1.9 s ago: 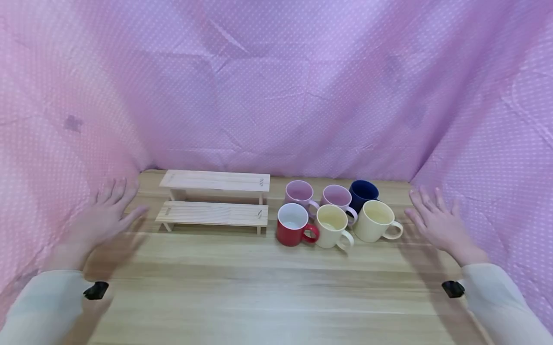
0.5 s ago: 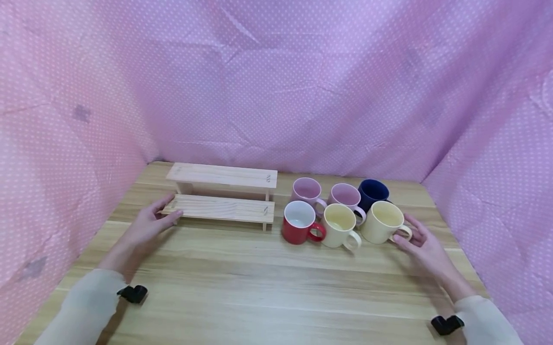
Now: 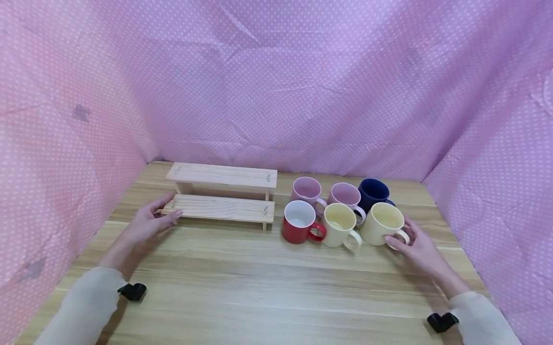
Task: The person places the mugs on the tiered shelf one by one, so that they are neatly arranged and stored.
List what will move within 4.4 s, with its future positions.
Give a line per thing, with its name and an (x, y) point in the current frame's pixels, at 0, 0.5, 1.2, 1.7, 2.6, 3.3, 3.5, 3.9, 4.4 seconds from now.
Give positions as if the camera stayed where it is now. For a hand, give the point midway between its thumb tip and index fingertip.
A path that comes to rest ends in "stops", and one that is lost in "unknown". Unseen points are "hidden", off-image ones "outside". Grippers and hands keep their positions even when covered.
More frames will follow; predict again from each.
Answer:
pale yellow mug: (383, 224) (384, 224) (384, 224) (383, 224) (377, 198) (295, 168) (277, 166) (219, 164) (192, 157)
right hand: (394, 227) (394, 232) (398, 236) (402, 231) (400, 197) (312, 161) (295, 158) (232, 155) (202, 150)

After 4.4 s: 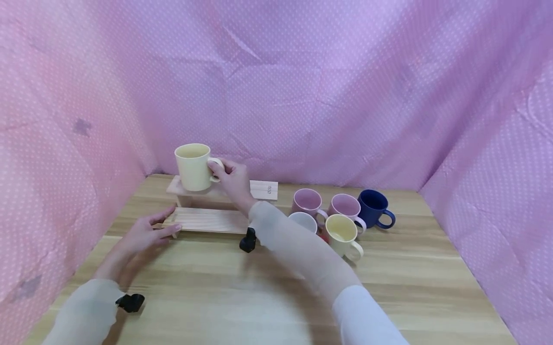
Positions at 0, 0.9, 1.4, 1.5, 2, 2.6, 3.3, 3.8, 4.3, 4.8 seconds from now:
right hand: (204, 161) (196, 170) (199, 169) (201, 172) (233, 173) (306, 190) (364, 240) (354, 253) (351, 257) (347, 252)

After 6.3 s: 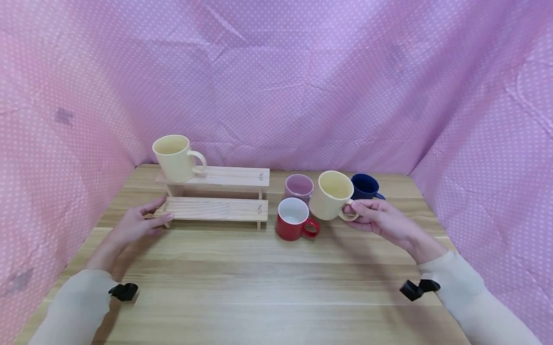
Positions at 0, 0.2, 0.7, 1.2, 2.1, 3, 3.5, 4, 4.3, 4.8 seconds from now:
pale yellow mug: (331, 195) (322, 183) (276, 160) (238, 154) (219, 157) stops
right hand: (348, 211) (336, 197) (291, 172) (247, 161) (223, 162) (223, 161) (248, 168) (307, 196) (317, 209) (317, 225)

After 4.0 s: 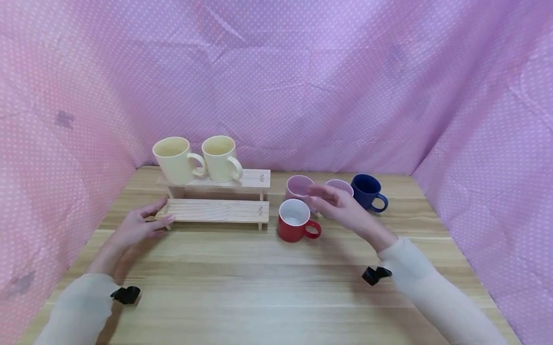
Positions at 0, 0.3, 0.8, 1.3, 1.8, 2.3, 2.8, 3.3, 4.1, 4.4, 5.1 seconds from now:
red mug with white interior: (293, 220) (293, 220) (293, 220) (293, 220) (293, 219) (293, 220) (292, 220) (292, 221) (294, 214) (293, 197) (276, 164)
right hand: (307, 196) (317, 210) (318, 226) (312, 232) (306, 233) (305, 231) (305, 232) (305, 232) (308, 224) (309, 207) (289, 172)

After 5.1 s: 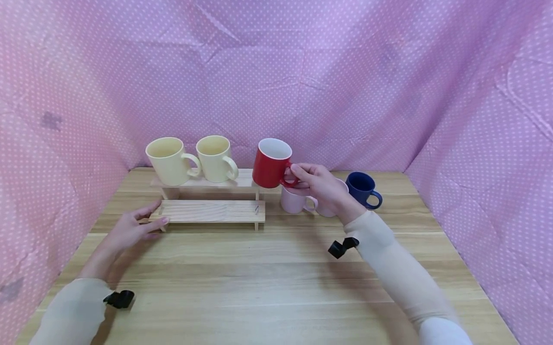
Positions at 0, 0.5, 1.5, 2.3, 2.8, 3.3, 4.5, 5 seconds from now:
red mug with white interior: (272, 163) (258, 158) (250, 161) stops
right hand: (285, 171) (269, 166) (260, 169) (263, 174) (294, 178) (357, 165) (368, 202) (368, 203)

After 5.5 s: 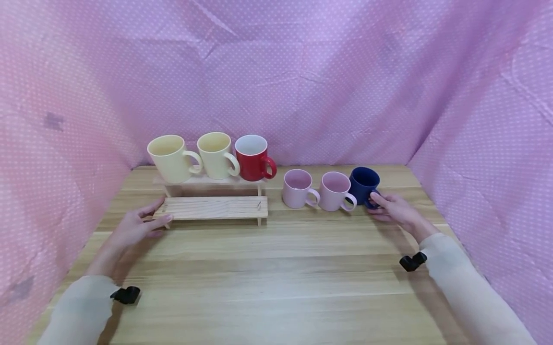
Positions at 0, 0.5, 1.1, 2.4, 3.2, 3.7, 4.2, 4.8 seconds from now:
dark blue mug: (363, 185) (364, 185) (362, 186) (375, 172) (347, 171) (315, 181) (257, 191) (200, 195)
right hand: (369, 200) (369, 200) (370, 197) (391, 189) (364, 187) (330, 195) (273, 199) (210, 203)

